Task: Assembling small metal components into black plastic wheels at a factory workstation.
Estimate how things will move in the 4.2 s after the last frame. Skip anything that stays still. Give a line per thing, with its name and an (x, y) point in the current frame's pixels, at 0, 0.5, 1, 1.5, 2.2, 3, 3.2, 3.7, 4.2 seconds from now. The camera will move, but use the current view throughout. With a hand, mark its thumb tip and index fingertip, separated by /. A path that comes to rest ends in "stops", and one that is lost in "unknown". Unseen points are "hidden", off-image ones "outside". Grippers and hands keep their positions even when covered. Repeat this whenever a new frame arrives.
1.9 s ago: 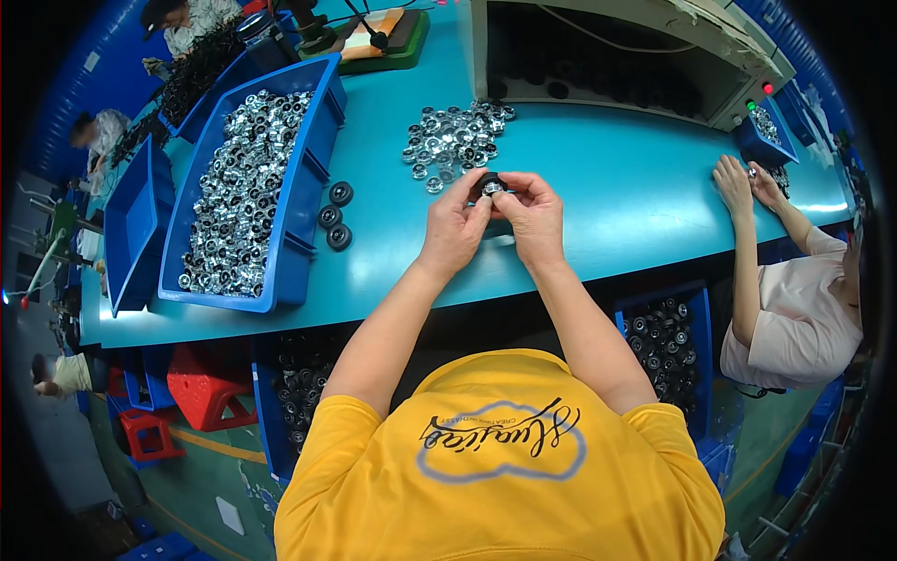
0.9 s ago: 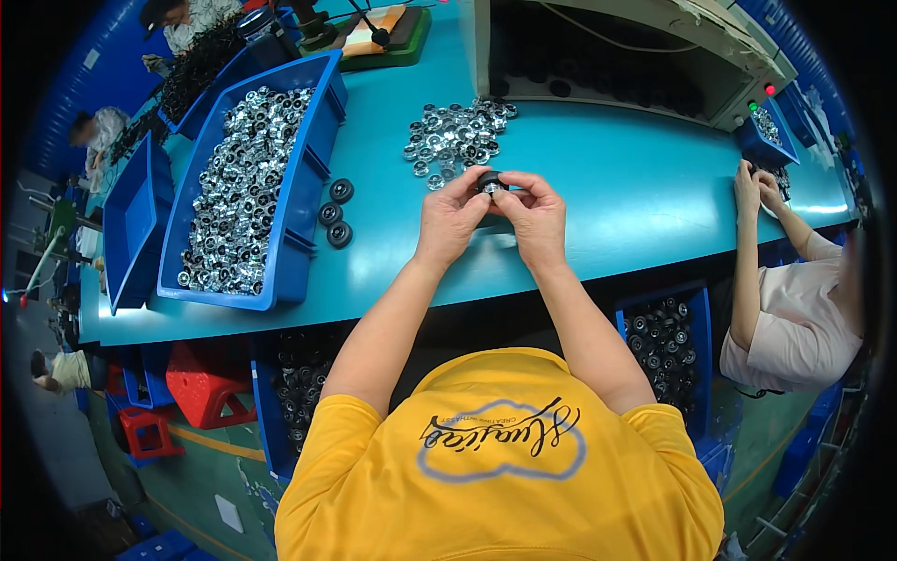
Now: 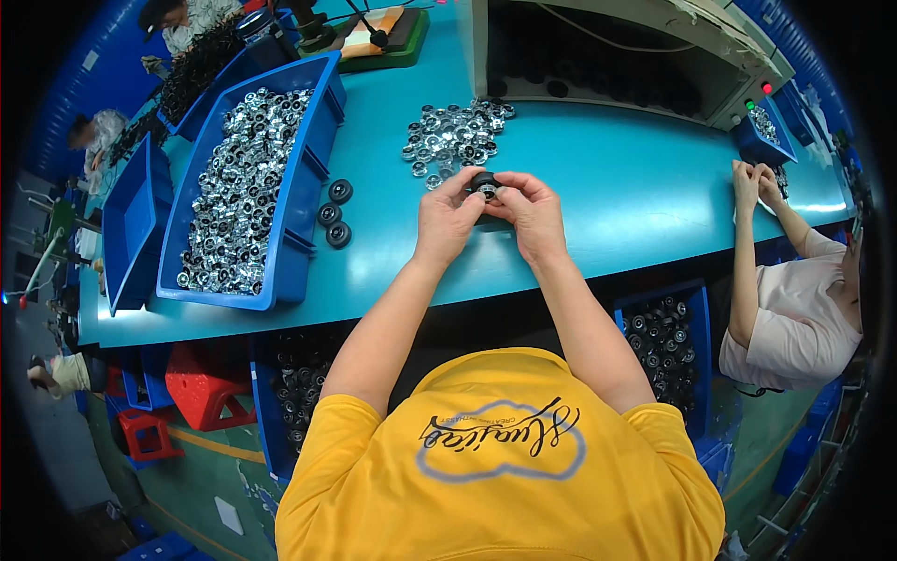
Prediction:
chrome wheel hub: (486, 191) (484, 190) (496, 193) hidden hidden hidden hidden (520, 190) (504, 190)
left hand: (481, 195)/(486, 172) (481, 194)/(486, 172) (488, 197)/(487, 173) (477, 186)/(478, 173) (469, 179)/(479, 189) (494, 197)/(487, 199) (495, 197)/(491, 197) (471, 183)/(478, 182) (482, 192)/(488, 188)
right hand: (497, 192)/(494, 179) (494, 197)/(493, 179) (506, 186)/(498, 175) (494, 182)/(484, 180) (484, 202)/(490, 196) (499, 194)/(496, 198) (501, 195)/(501, 193) (499, 195)/(501, 178) (499, 202)/(505, 181)

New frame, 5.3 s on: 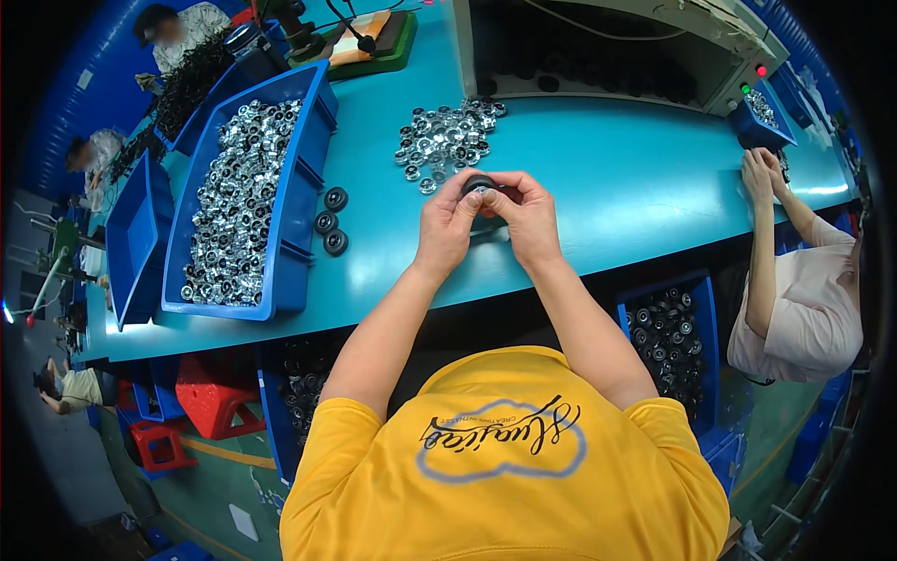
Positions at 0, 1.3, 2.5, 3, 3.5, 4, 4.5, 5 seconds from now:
black toy wheel tire: (479, 187) (478, 203) (490, 201) (496, 194) (494, 191) (490, 198) (492, 199) (485, 201)
left hand: (481, 193)/(487, 179) (475, 214)/(473, 192) (490, 218)/(490, 197) (486, 209)/(485, 187) (484, 207)/(484, 185) (493, 214)/(491, 174) (494, 218)/(495, 182) (492, 214)/(490, 182)

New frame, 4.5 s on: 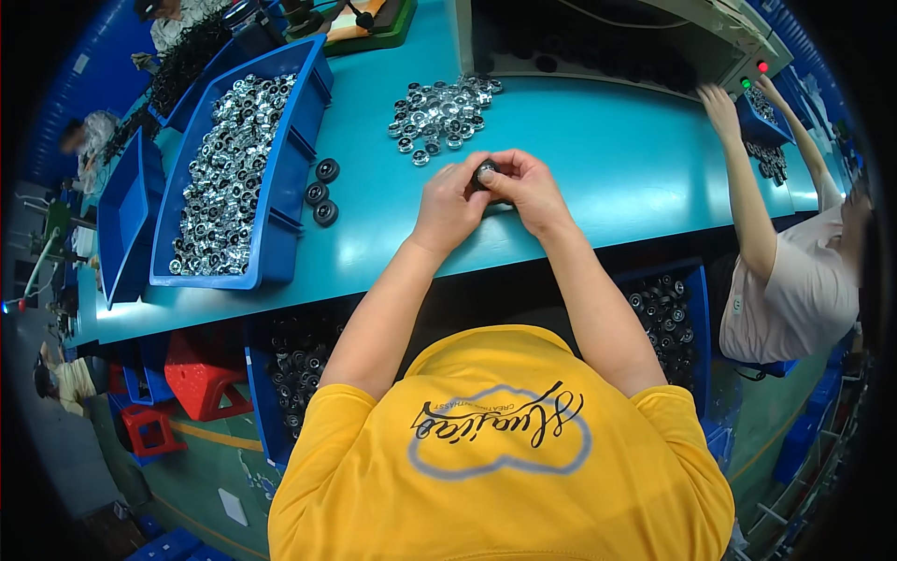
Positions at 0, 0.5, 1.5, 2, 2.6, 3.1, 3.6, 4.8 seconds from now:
black toy wheel tire: (485, 173) (477, 175) (480, 173) (481, 176) (484, 174) (491, 177) (465, 170) (437, 178)
chrome wheel hub: (486, 171) (485, 171) (483, 172) (485, 171) (488, 171) (477, 171) (465, 170) (437, 178)
left hand: (486, 192)/(488, 155) (484, 188)/(483, 155) (492, 192)/(483, 156) (486, 194)/(482, 156) (497, 193)/(488, 157) (496, 189)/(496, 165) (438, 152)/(472, 160) (421, 149)/(442, 160)
right hand: (485, 171)/(484, 162) (475, 167)/(481, 159) (491, 169)/(485, 164) (484, 170)/(486, 165) (489, 168)/(485, 167) (495, 174)/(489, 168) (468, 182)/(470, 152) (447, 205)/(452, 162)

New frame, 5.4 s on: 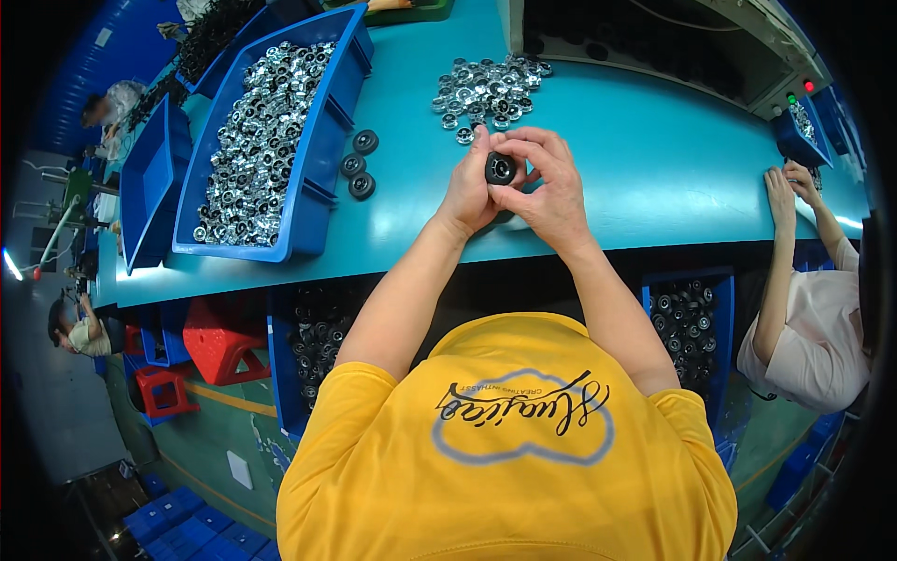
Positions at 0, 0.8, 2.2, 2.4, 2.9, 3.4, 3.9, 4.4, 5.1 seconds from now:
black toy wheel tire: (500, 168) (510, 175) (516, 167) (516, 172) (516, 170) (528, 155) (530, 153) (522, 145) (529, 180)
chrome wheel hub: (502, 168) hidden hidden (515, 172) (516, 170) (531, 154) (531, 152) (522, 145) (524, 169)
left hand: (474, 124)/(517, 150) (492, 134)/(522, 158) (511, 140)/(511, 164) (508, 138)/(510, 166) (506, 138)/(511, 168) (545, 175)/(538, 137) (538, 174)/(536, 136) (528, 165)/(519, 130) (500, 175)/(520, 168)
right hand: (500, 186)/(500, 149) (510, 173)/(507, 151) (521, 160)/(512, 163) (521, 160)/(512, 165) (522, 148)/(514, 159) (546, 137)/(536, 145) (552, 139)/(545, 142) (553, 155)/(551, 147) (525, 190)/(540, 169)

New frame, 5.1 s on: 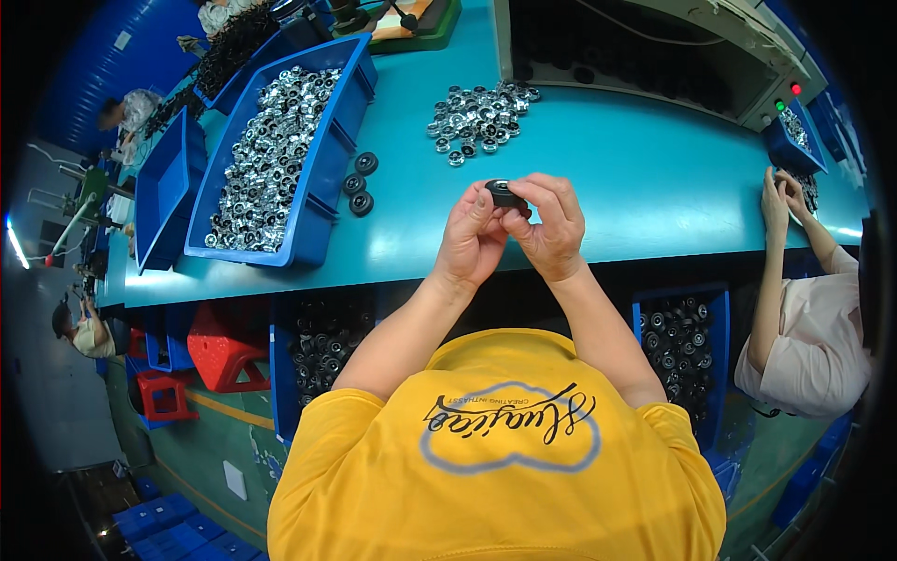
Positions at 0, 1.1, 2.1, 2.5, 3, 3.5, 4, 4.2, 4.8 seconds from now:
black toy wheel tire: (506, 196) (480, 192) (487, 201) (490, 201) (489, 205) (488, 202) (436, 208) (436, 208) (432, 214)
chrome wheel hub: (502, 187) (484, 192) (488, 201) (492, 201) (491, 204) (489, 202) (436, 207) (436, 207) (432, 213)
left hand: (479, 192)/(500, 186) (490, 215)/(477, 177) (498, 217)/(485, 179) (482, 204)/(489, 193) (483, 206)/(488, 185) (502, 227)/(490, 184) (443, 230)/(425, 193) (445, 223)/(428, 193) (437, 223)/(425, 201)
right hand: (502, 205)/(515, 186) (495, 203)/(493, 179) (503, 189)/(491, 189) (501, 186)/(497, 196) (500, 188)/(503, 210) (507, 186)/(499, 207) (510, 197)/(517, 199) (509, 200)/(516, 201) (510, 205)/(516, 203)

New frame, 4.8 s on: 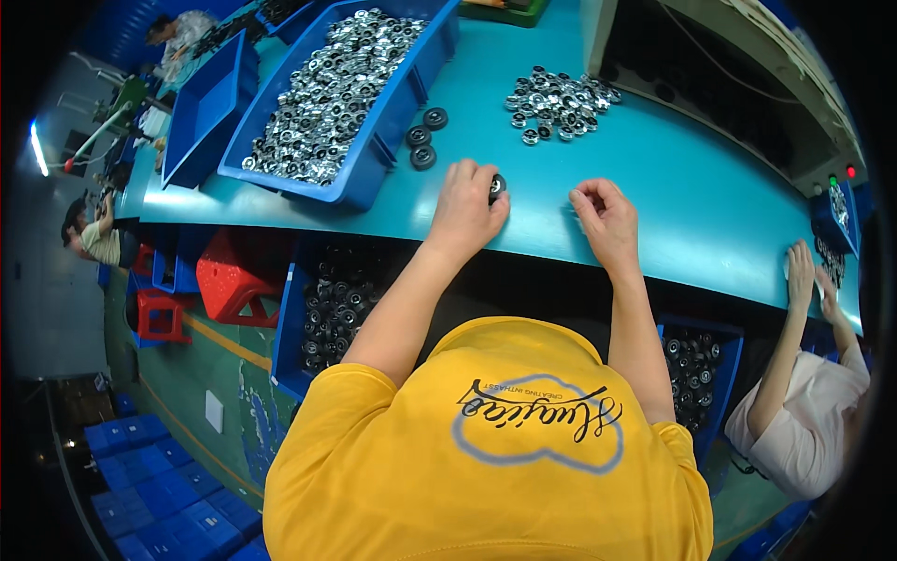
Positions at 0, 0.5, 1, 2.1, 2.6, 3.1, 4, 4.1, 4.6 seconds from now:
black toy wheel tire: (495, 187) (408, 179) stops
chrome wheel hub: (495, 185) (407, 179) stops
black toy wheel tire: hidden hidden hidden (612, 102) (597, 127) (597, 126) hidden hidden hidden
chrome wheel hub: hidden hidden hidden (593, 119) hidden hidden (599, 160) (600, 161) hidden
left hand: (499, 196)/(493, 171) (414, 206)/(408, 194) (536, 184)/(541, 180) (594, 130)/(597, 120) (593, 140)/(592, 138) (590, 130)/(590, 135) (601, 166)/(604, 161) (602, 168)/(605, 162) (606, 172)/(608, 167)
right hand: (576, 197)/(581, 197) (573, 200)/(578, 199) (606, 167)/(607, 171) (611, 107)/(615, 109) (602, 130)/(599, 143) (597, 136)/(600, 142) (637, 47)/(645, 40) (638, 41)/(654, 34) (643, 21)/(653, 13)

